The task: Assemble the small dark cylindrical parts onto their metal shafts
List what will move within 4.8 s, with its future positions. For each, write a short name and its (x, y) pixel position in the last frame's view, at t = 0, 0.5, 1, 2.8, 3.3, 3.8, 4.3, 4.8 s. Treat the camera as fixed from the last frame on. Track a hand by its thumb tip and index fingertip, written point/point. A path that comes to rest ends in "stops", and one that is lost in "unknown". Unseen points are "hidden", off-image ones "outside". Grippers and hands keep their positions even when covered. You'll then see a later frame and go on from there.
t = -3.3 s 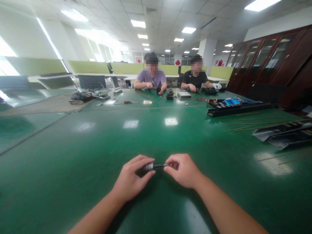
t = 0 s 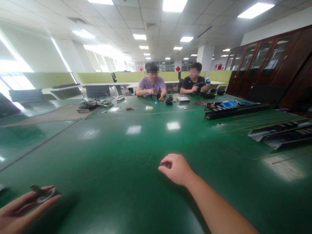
metal shaft assembly with silver and black cylinder: hidden hidden (11, 224) hidden hidden hidden (144, 168) (149, 176)
small dark cylindrical part: (163, 164) (162, 164) (155, 188) hidden hidden hidden hidden hidden
right hand: (160, 168)/(161, 167) (158, 168)/(158, 167) (154, 200)/(150, 188) (152, 200)/(147, 193) (151, 201)/(148, 192) (157, 172)/(154, 166) (164, 175)/(160, 159) (163, 182)/(157, 167)

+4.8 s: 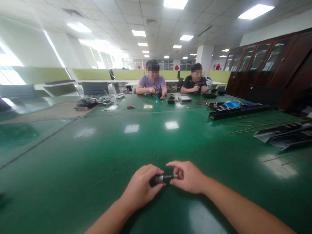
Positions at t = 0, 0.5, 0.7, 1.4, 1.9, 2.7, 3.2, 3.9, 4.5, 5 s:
right hand: (172, 184)/(166, 168) (172, 186)/(166, 177) (172, 185)/(166, 176) (171, 185)/(166, 179) (169, 184)/(166, 181) stops

